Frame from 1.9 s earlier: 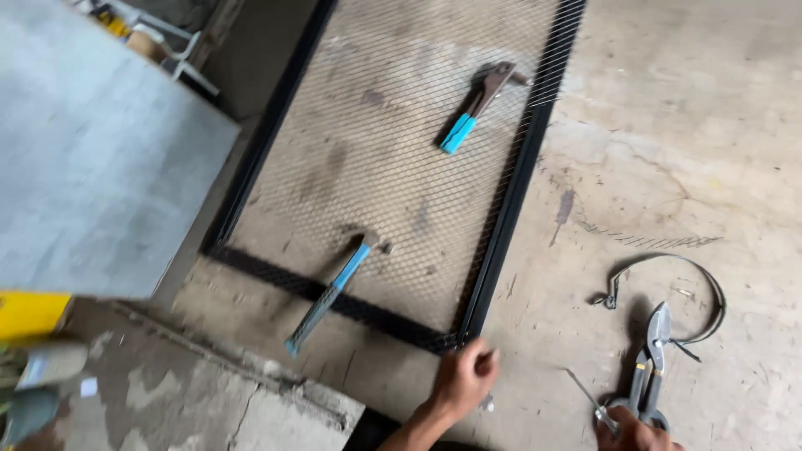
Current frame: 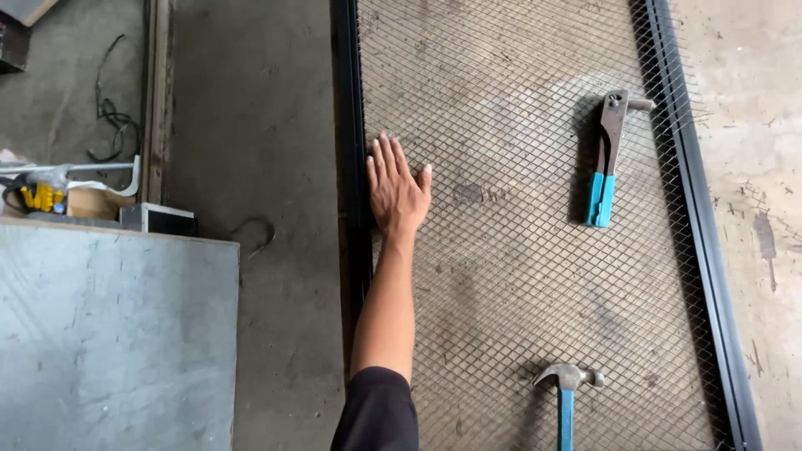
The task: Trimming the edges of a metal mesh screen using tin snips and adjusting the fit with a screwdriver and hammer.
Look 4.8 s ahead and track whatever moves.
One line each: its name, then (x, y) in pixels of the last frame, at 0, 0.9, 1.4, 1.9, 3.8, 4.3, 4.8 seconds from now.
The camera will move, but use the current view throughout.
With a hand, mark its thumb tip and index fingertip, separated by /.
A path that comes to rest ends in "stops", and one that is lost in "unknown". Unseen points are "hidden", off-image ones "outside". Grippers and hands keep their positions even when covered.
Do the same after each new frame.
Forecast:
screwdriver with dark handle: hidden outside outside outside (792, 413) stops
tin snips with gray handles: outside outside outside outside outside outside (232, 450)
left hand: (431, 168)/(393, 142) (431, 355)/(403, 329) (500, 404)/(481, 367) outside outside unknown
right hand: (537, 443)/(552, 418) outside outside outside outside outside outside

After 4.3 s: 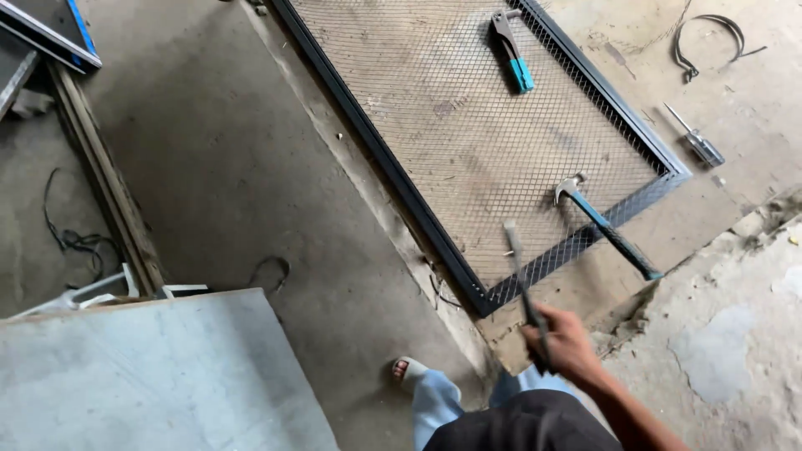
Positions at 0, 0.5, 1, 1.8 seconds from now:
tin snips with gray handles: (528, 304) (398, 319) (398, 142) (417, 102)
right hand: (526, 331)/(518, 321) (423, 357)/(413, 326) (392, 169)/(404, 157) (388, 116)/(380, 124)

